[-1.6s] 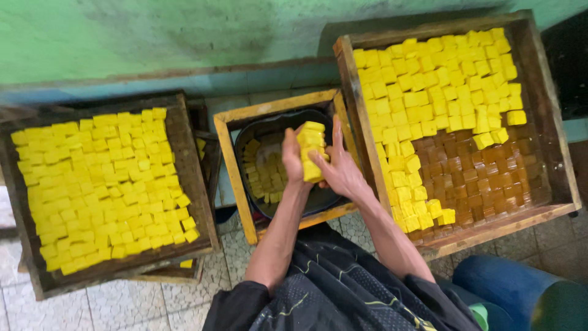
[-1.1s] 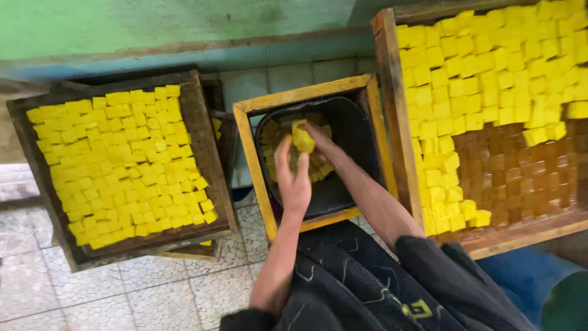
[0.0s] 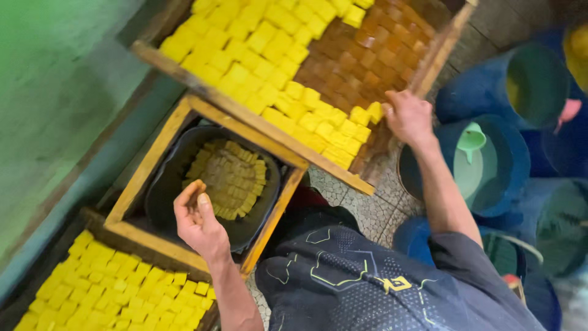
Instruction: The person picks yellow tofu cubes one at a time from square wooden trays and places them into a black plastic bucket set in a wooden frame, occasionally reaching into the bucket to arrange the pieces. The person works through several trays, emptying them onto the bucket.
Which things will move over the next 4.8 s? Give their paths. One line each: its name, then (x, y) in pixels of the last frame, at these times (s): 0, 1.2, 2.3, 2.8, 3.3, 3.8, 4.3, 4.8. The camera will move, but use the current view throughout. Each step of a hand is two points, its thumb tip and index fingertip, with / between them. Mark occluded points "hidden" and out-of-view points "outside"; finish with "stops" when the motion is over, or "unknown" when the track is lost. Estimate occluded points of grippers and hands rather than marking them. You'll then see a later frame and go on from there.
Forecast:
stack of yellow tofu cubes: hidden hidden outside outside (308, 44) (304, 123) (301, 128) (280, 104)
left hand: (204, 196)/(196, 186) (189, 223)/(144, 233) (179, 217)/(138, 226) (235, 160)/(208, 155) (302, 57)/(290, 49) (289, 115)/(301, 108) (288, 121)/(292, 112) (255, 109)/(265, 94)
right hand: (379, 104)/(383, 93) (195, 152)/(198, 150) outside outside (318, 45)/(312, 17) outside outside outside

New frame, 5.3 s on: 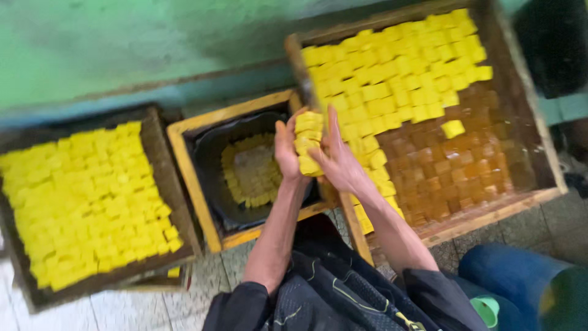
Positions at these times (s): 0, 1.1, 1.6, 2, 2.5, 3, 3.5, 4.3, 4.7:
yellow tofu cube: hidden hidden (452, 109) (417, 110) hidden hidden hidden hidden hidden
stack of yellow tofu cubes: hidden hidden hidden hidden hidden hidden (492, 73) (451, 81) (360, 153)
left hand: (276, 125)/(306, 109) (218, 181)/(180, 161) (214, 184)/(176, 161) (215, 184)/(179, 164) (219, 182)/(181, 162) (218, 180)/(180, 160) (208, 182)/(170, 160) (378, 131)/(371, 114) (352, 137)/(364, 138)
right hand: (310, 155)/(332, 113) (276, 135)/(268, 131) (447, 107)/(453, 104) (409, 111)/(410, 100) (228, 164)/(224, 156) (314, 116)/(310, 109) (497, 67)/(509, 68) (437, 88)/(457, 73) (451, 75)/(459, 72)

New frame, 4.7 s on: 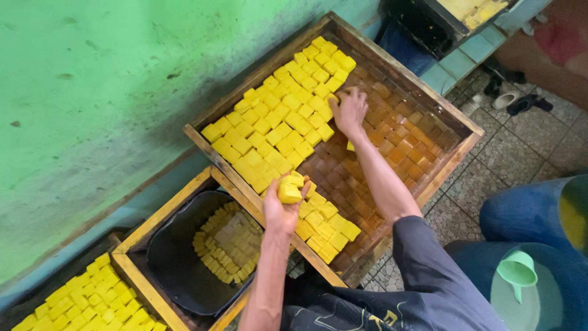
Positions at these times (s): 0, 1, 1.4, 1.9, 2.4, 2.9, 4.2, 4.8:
stack of yellow tofu cubes: (291, 188) (250, 188) (227, 199) (204, 236) hidden hidden hidden hidden
yellow tofu cube: hidden hidden hidden hidden hidden hidden (315, 144) (202, 238)
left hand: (277, 179)/(288, 175) (242, 196)/(238, 173) (192, 207)/(213, 178) (174, 247)/(144, 241) (184, 276)/(140, 278) (180, 274)/(132, 275) (180, 272)/(131, 272) (183, 275)/(134, 275)
right hand: (328, 93)/(334, 87) (294, 145)/(295, 127) (241, 221)/(228, 198) (193, 234)/(196, 224) (223, 266)/(211, 243) (302, 128)/(304, 123) (309, 147)/(322, 138) (200, 243)/(195, 230)

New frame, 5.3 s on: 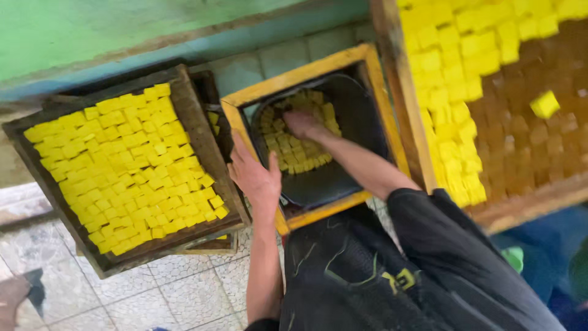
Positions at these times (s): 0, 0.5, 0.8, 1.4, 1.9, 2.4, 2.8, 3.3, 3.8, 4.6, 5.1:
stack of yellow tofu cubes: hidden hidden hidden outside (430, 110) (415, 121) (388, 112) (388, 86) (310, 123) hidden hidden
left hand: (275, 154)/(231, 133) (260, 150)/(218, 129) (242, 143)/(203, 122) (450, 83)/(437, 56) (431, 92)/(436, 95) (413, 107)/(418, 101) (373, 98)/(387, 95) (328, 75)/(369, 58) (297, 99)/(271, 77) (272, 124)/(240, 107) (272, 123)/(245, 108)
right hand: (285, 127)/(275, 115) outside outside outside outside (530, 12)/(547, 8) (499, 17)/(522, 11) (396, 113)/(422, 75) (298, 116)/(298, 90) (429, 53)/(428, 44) (479, 52)/(498, 45)

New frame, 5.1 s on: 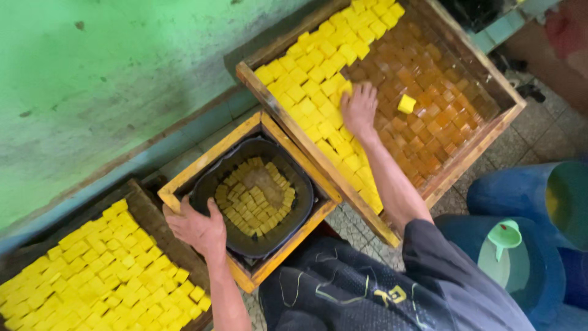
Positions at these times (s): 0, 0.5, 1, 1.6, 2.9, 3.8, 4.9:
stack of yellow tofu cubes: hidden hidden hidden hidden (331, 69) (312, 121) (249, 145)
left hand: (211, 199)/(184, 196) (213, 201)/(186, 198) (212, 201)/(187, 198) (209, 204)/(183, 203) (319, 76)/(310, 70) (298, 112)/(312, 111) (219, 147)/(233, 126)
right hand: (345, 91)/(355, 82) (333, 105)/(336, 87) (236, 197)/(236, 183) (312, 98)/(303, 85) (339, 75)/(339, 52) (345, 49)/(355, 45) (243, 154)/(243, 118)

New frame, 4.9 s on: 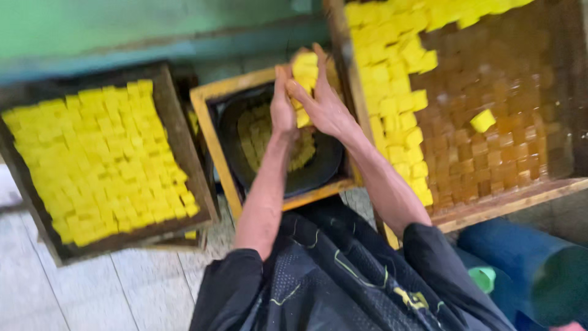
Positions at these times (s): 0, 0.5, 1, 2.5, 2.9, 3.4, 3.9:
left hand: (272, 71)/(296, 55) (250, 130)/(221, 109) (245, 126)/(221, 108) (242, 126)/(224, 111) stops
right hand: (295, 91)/(314, 51) (279, 134)/(279, 124) (342, 81)/(340, 76) (271, 121)/(275, 114) (276, 122)/(275, 113) (268, 122)/(274, 112) (276, 103)/(288, 101)

